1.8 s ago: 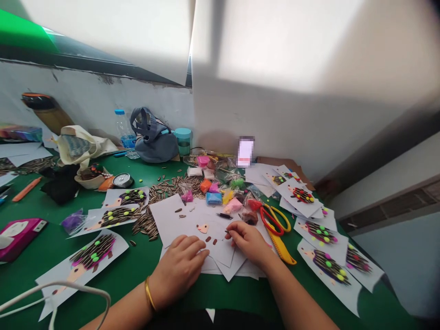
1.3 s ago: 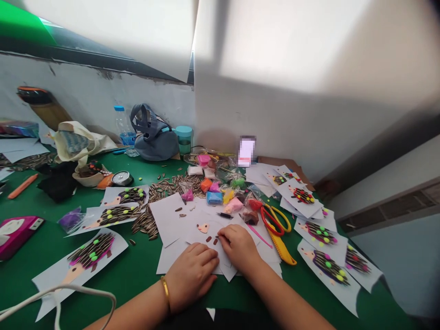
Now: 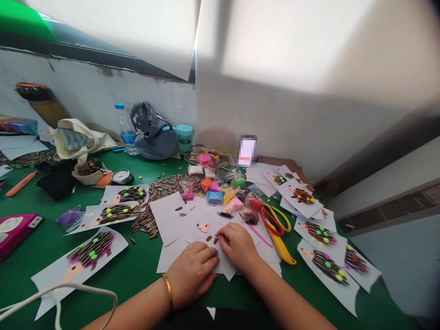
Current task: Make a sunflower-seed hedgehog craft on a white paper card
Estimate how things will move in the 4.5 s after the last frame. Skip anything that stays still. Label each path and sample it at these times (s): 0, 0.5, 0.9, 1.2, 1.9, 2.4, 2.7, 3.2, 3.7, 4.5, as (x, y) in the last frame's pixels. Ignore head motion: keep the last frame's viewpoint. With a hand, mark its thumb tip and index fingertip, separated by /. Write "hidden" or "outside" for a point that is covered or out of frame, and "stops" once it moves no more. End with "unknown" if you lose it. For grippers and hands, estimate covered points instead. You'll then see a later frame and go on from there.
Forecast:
sunflower seed: (217, 236) (212, 237) (212, 236) (212, 236) (218, 230) (219, 228) (231, 220) hidden hidden hidden
left hand: (214, 272)/(222, 265) (213, 274)/(219, 266) (213, 273)/(220, 266) (213, 274)/(219, 266) (213, 262)/(216, 248) (203, 246)/(208, 234) (198, 241)/(201, 225) (200, 245)/(205, 225) (201, 252)/(204, 219) unknown
right hand: (222, 236)/(218, 238) (217, 237)/(212, 239) (217, 237)/(211, 239) (218, 237)/(213, 239) (222, 232)/(218, 233) (225, 230)/(220, 230) (236, 223)/(232, 221) (232, 231)/(231, 225) (236, 225)/(227, 218) (240, 221)/(234, 218)

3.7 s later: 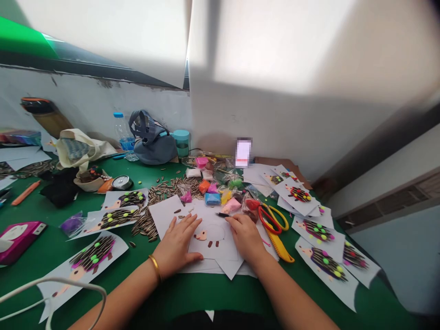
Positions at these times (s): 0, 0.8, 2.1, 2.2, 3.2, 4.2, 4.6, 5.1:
bag of pink-purple clay: (212, 188) (212, 188) (212, 188) (212, 188) (212, 188) (213, 186) (209, 189) (218, 231)
right hand: (234, 225)/(224, 219) (237, 222)/(231, 218) (249, 212)/(251, 215) (252, 211)/(252, 216) (249, 212)/(249, 207) (248, 213)/(248, 207) (249, 214)/(247, 205) (222, 240)/(219, 225)

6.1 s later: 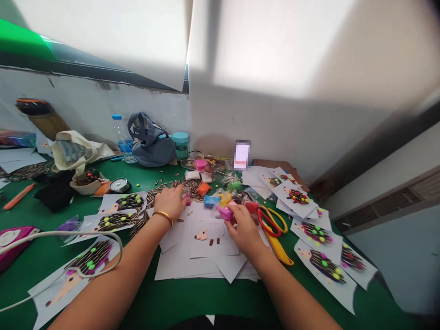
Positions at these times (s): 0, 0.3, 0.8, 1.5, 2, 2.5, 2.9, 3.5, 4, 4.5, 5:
bag of pink-purple clay: (224, 213) (218, 205) stops
lump of magenta clay: (187, 200) (187, 196) (223, 226) (223, 230) (223, 230) (220, 229) (218, 227) (224, 227) (222, 227) (224, 228) (224, 224)
clear plastic clay wrapper: (187, 197) (188, 192) (220, 222) (220, 231) (220, 232) (219, 231) (218, 230) (222, 229) (219, 229) (220, 227) (221, 224)
left hand: (188, 198)/(184, 188) (187, 196)/(183, 181) (216, 224)/(215, 220) (218, 237)/(215, 227) (217, 233)/(212, 226) (219, 234)/(211, 229) (217, 235)/(214, 233) (213, 236)/(224, 230) (211, 227)/(215, 233) (212, 230)/(219, 229) (210, 227)/(218, 223)
right hand: (228, 220)/(226, 206) (230, 213)/(230, 195) (229, 226)/(222, 216) (229, 232)/(225, 228) (229, 232)/(225, 226) (229, 234)/(225, 222) (221, 238)/(219, 239) (225, 238)/(224, 239) (220, 241)/(220, 220) (224, 234)/(221, 230) (225, 231)/(222, 222)

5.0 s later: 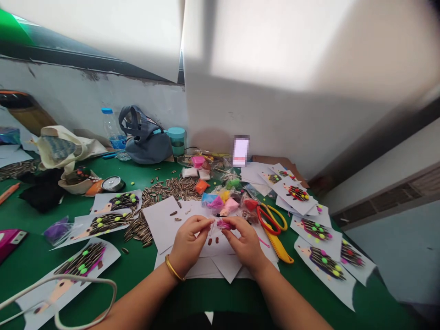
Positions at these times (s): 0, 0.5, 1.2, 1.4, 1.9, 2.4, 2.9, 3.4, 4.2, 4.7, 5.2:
left hand: (208, 227)/(217, 222) (204, 228)/(216, 222) (211, 229)/(211, 228) (209, 228)/(208, 230) (216, 235)/(214, 239) (213, 229)/(214, 230) (212, 230)/(220, 220) (209, 227)/(212, 219) (208, 227)/(211, 219) (212, 230)/(217, 222) (217, 236)/(209, 224)
right hand: (224, 231)/(221, 221) (222, 232)/(216, 224) (224, 231)/(221, 221) (226, 231)/(228, 217) (222, 231)/(222, 233) (230, 224)/(230, 224) (224, 230)/(223, 227) (229, 224)/(230, 215) (225, 228)/(224, 220) (225, 229)/(223, 228) (232, 222)/(227, 222)

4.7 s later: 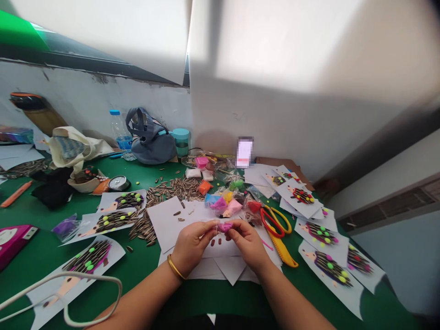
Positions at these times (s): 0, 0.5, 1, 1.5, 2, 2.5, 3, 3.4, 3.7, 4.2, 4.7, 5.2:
left hand: (215, 231)/(220, 223) (220, 236)/(212, 224) (214, 229)/(211, 223) (214, 234)/(217, 234) (217, 229)/(216, 230) (216, 227)/(209, 226) (220, 234)/(222, 228) (217, 229)/(217, 233) (221, 236)/(223, 229) (220, 232)/(220, 233) stops
right hand: (229, 230)/(227, 228) (235, 223)/(230, 222) (235, 224)/(238, 215) (228, 237)/(230, 241) (234, 228)/(232, 212) (229, 228)/(228, 222) (229, 229)/(229, 232) (232, 226)/(233, 225) (230, 227)/(228, 231) (230, 227)/(232, 230) (234, 224)/(234, 226) (230, 228)/(228, 224)

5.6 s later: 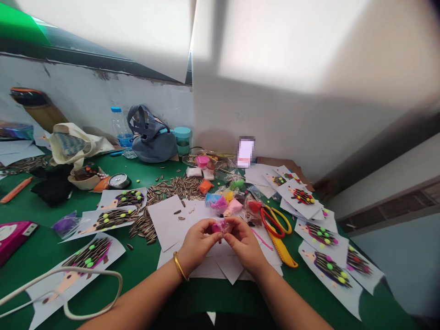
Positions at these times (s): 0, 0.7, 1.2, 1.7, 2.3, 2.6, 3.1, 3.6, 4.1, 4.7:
lump of magenta clay: (219, 227) (219, 224) (210, 221) (218, 224) (220, 226) (226, 229) (220, 232) (212, 221) (206, 223) (219, 236)
clear plastic clay wrapper: (222, 225) (224, 222) (222, 220) (225, 225) (227, 224) (231, 226) (226, 233) (234, 223) (252, 206) (253, 195)
left hand: (223, 233)/(222, 228) (221, 230)/(220, 227) (216, 224)/(212, 224) (223, 230)/(220, 227) (217, 230)/(217, 234) (220, 237)/(221, 240) (222, 236)/(222, 229) (213, 221)/(215, 221) (214, 224)/(214, 221) (219, 237)/(226, 237)
right hand: (224, 235)/(225, 220) (223, 234)/(229, 214) (231, 228)/(231, 218) (225, 230)/(223, 239) (234, 228)/(232, 214) (236, 223)/(232, 222) (229, 228)/(228, 229) (241, 218)/(239, 220) (269, 207)/(278, 198) (213, 250)/(216, 223)

